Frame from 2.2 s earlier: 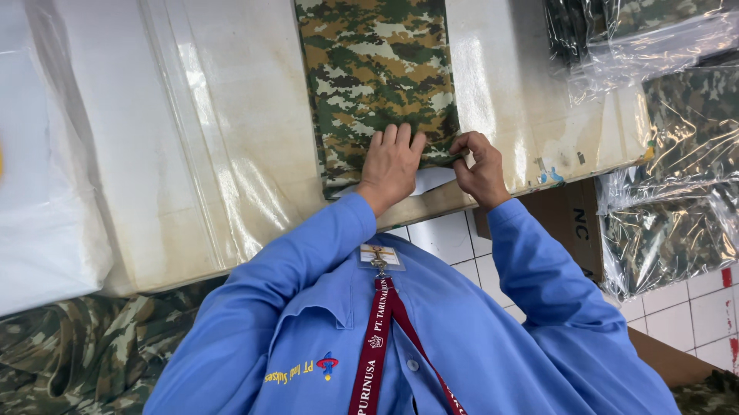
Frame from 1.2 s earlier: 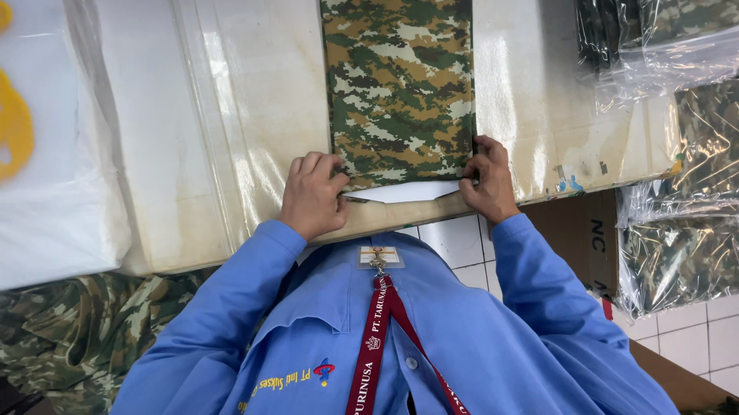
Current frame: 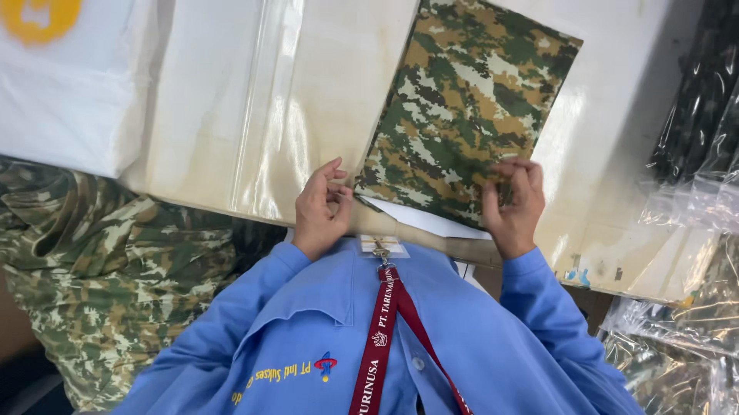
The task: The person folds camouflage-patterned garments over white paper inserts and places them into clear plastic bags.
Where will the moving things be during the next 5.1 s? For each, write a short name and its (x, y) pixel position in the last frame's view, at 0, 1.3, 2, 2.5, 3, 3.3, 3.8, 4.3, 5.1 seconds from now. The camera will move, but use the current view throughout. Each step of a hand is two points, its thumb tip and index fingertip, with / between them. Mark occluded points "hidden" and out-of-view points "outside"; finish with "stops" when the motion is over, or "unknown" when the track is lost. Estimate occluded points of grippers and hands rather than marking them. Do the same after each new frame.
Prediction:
clear plastic bag with yellow emblem: (52, 46) (52, 46) outside outside (319, 100) (473, 92) (477, 99) (483, 102) (465, 94)
left hand: (344, 201)/(337, 164) (204, 164)/(203, 153) (81, 18)/(68, 18) outside/(6, 5) (353, 160)/(362, 130) (433, 171)/(445, 139) (452, 166)/(446, 121) (518, 200)/(522, 170) (512, 147)/(501, 151)
right hand: (490, 183)/(491, 172) (244, 132)/(244, 111) (227, 74)/(229, 33) (225, 83)/(232, 35) (366, 102)/(366, 103) (548, 80)/(531, 89) (538, 198)/(525, 185) (525, 156)/(520, 188) (531, 178)/(547, 169)

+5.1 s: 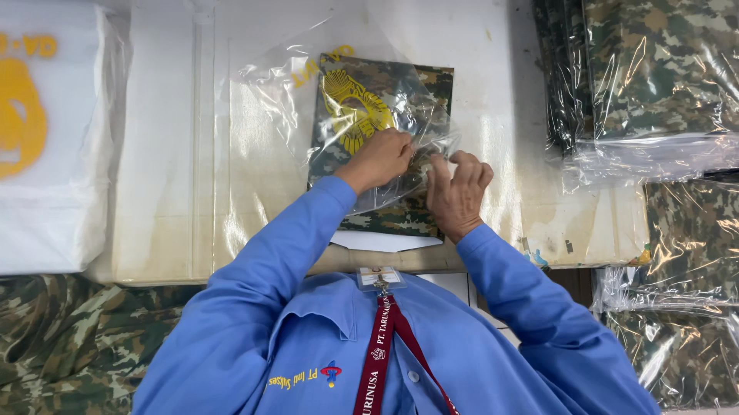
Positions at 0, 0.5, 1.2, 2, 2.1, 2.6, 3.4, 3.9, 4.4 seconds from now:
folded camouflage garment with white insert: (380, 143) (380, 143) (380, 143) (380, 143) (380, 143) (380, 143) (390, 158) (380, 153) (370, 161)
clear plastic bag with yellow emblem: (356, 124) (354, 98) (368, 50) outside outside outside outside outside (354, 4)
left hand: (410, 155)/(407, 163) (453, 190)/(448, 180) (349, 144)/(318, 107) (363, 134)/(371, 77) (368, 126)/(372, 68) (345, 139)/(347, 117) (430, 74)/(429, 63) (425, 44)/(424, 50) (425, 80)/(425, 81)
right hand: (435, 175)/(439, 163) (377, 161)/(392, 115) (400, 159)/(425, 111) (392, 76)/(404, 46) (390, 72)/(410, 52) (399, 90)/(414, 49) (449, 103)/(459, 93) (433, 98)/(434, 74) (428, 99)/(426, 102)

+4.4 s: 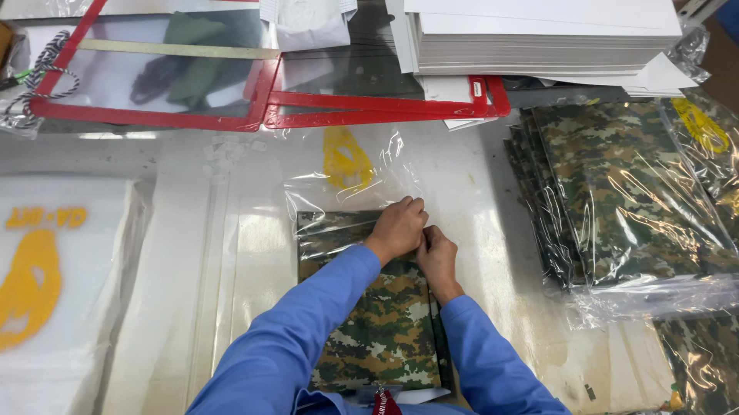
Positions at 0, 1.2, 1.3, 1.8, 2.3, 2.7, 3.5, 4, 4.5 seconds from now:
folded camouflage garment with white insert: (369, 302) (368, 303) (368, 303) (360, 355) (383, 366) (412, 384) (406, 347) (510, 297) (678, 194)
clear plastic bag with yellow emblem: (350, 179) (364, 233) (372, 268) (361, 351) (381, 382) outside (402, 371) (519, 321) (688, 211)
left hand: (418, 230)/(418, 230) (298, 331)/(296, 336) (301, 373)/(297, 379) outside outside outside outside/(333, 381) (446, 399)/(452, 349) (629, 266)/(623, 229)
right hand: (422, 240)/(421, 242) (449, 336)/(449, 335) (450, 384)/(451, 381) outside outside outside outside outside/(590, 405) outside

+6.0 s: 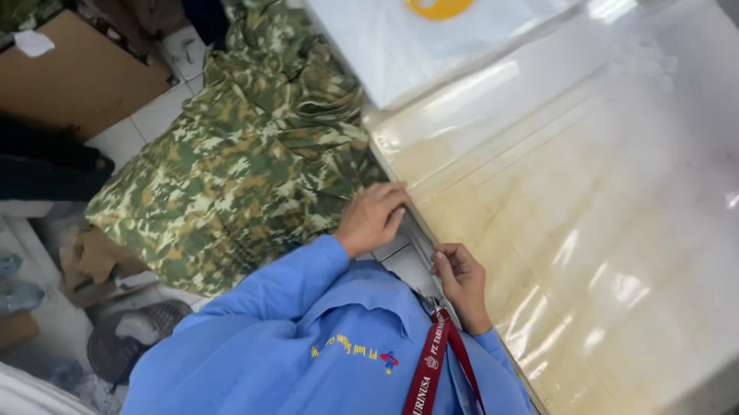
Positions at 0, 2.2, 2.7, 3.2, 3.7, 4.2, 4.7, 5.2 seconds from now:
camouflage T-shirt: (231, 167) (523, 180) hidden (689, 321) (631, 299) (601, 277) (598, 274) (583, 285)
right hand: (445, 260)/(440, 259) outside unknown

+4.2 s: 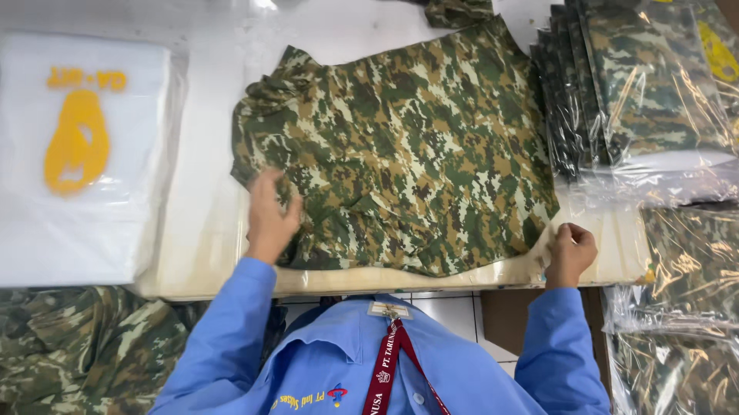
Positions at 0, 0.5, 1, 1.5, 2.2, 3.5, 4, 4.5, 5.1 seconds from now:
camouflage T-shirt: (404, 161) (401, 162) (400, 179) (397, 187) (386, 195) (370, 186) stops
left hand: (295, 201)/(276, 176) (320, 255)/(319, 221) (258, 317)/(289, 309) (289, 237)/(261, 211) (223, 212)/(214, 192) (288, 137)/(259, 114) (289, 133)/(260, 110) (288, 131)/(257, 112) (299, 122)/(266, 102)
right hand: (562, 229)/(566, 231) (561, 212)/(554, 202) (591, 244)/(592, 239) (583, 263)/(596, 254) (547, 264)/(555, 268) (472, 134)/(476, 126) (340, 88)/(342, 89) (359, 56)/(362, 56) (585, 244)/(594, 242)

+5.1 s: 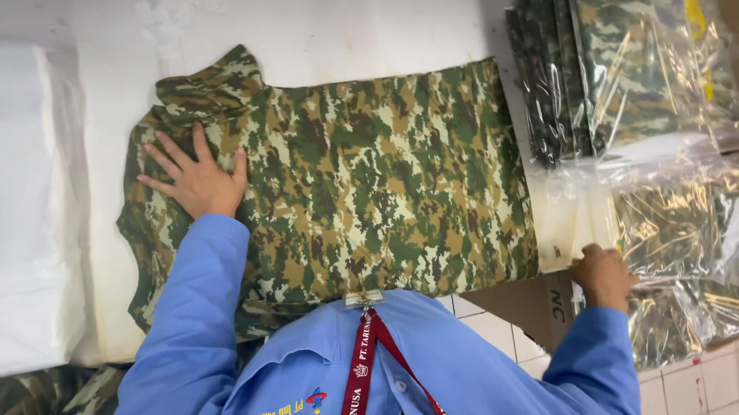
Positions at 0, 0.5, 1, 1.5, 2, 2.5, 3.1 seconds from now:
camouflage T-shirt: (341, 196) (341, 196) (341, 196) (341, 196) (338, 229) (343, 202) (343, 202)
left hand: (243, 155)/(195, 129) (234, 180)/(188, 157) (220, 252)/(169, 239) (276, 324)/(238, 295) (258, 384)/(257, 376) (235, 269)/(198, 244) (249, 252)/(206, 233)
right hand: (569, 259)/(577, 254) (453, 138)/(469, 113) (476, 222)/(498, 197) (480, 238)/(508, 213) (422, 253)/(433, 228) (298, 304)/(281, 289) outside

